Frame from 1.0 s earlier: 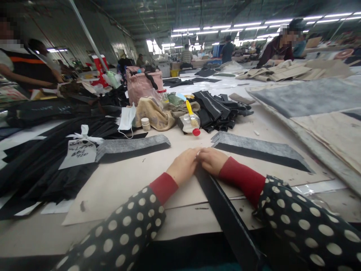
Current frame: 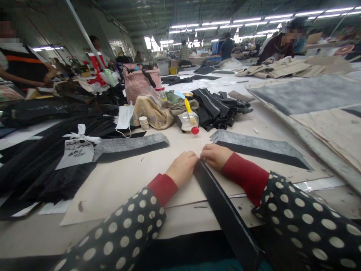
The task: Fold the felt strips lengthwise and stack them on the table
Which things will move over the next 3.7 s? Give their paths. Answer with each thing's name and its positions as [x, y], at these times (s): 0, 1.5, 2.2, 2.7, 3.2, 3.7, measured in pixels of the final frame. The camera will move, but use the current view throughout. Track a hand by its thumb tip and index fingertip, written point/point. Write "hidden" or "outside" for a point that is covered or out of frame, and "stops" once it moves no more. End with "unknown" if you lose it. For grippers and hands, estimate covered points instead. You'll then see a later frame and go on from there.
black felt strip with thin gray edge: [227, 211] [227, 212] [227, 202] [227, 198] [227, 194] [228, 196]
left hand: [195, 163]/[200, 163] [199, 160]/[201, 163] [192, 148]/[190, 157] [191, 148]/[187, 156] [179, 139]/[178, 144] [193, 151]/[192, 154]
right hand: [205, 159]/[200, 161] [200, 163]/[203, 168] [204, 155]/[207, 160] [200, 155]/[201, 161] [203, 152]/[207, 158] [202, 153]/[203, 158]

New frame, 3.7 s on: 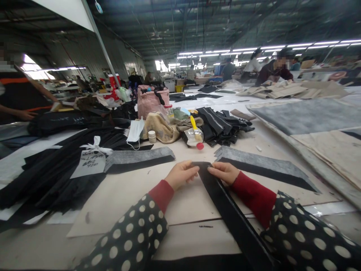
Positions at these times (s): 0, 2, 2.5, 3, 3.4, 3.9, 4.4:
black and gray felt strip: [267, 166] [271, 165] [254, 174] [236, 184] [220, 192] [205, 191] [205, 191]
left hand: [200, 166]/[198, 170] [232, 168]/[231, 164] [230, 166]/[230, 161] [200, 169]/[203, 166] [166, 163]/[167, 163] [169, 164]/[168, 160] [162, 156]/[164, 158]
right hand: [208, 169]/[208, 174] [236, 159]/[236, 162] unknown

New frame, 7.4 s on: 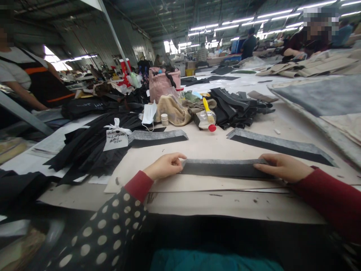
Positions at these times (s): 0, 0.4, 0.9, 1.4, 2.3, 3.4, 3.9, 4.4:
black and gray felt strip: [223, 168] [223, 168] [219, 166] [220, 166] [209, 162] [217, 162] [216, 161] [214, 161]
left hand: [183, 169]/[187, 161] [181, 169]/[188, 161] [182, 168]/[189, 163] [182, 168]/[190, 170] [247, 168]/[251, 172] [259, 175]/[268, 177] [259, 177]/[270, 178] [260, 178]/[271, 178]
right hand: [254, 164]/[263, 169] [254, 165]/[262, 170] [253, 165]/[260, 168] [253, 165]/[259, 168] [267, 173]/[259, 170] [276, 172]/[268, 167] [273, 166]/[269, 169] [271, 170]/[272, 172]

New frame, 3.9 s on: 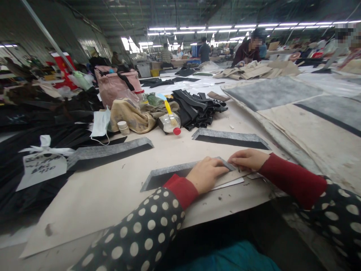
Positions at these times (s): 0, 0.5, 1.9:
right hand: [231, 161]/[229, 164] [229, 164]/[231, 166] [234, 169]/[227, 168]

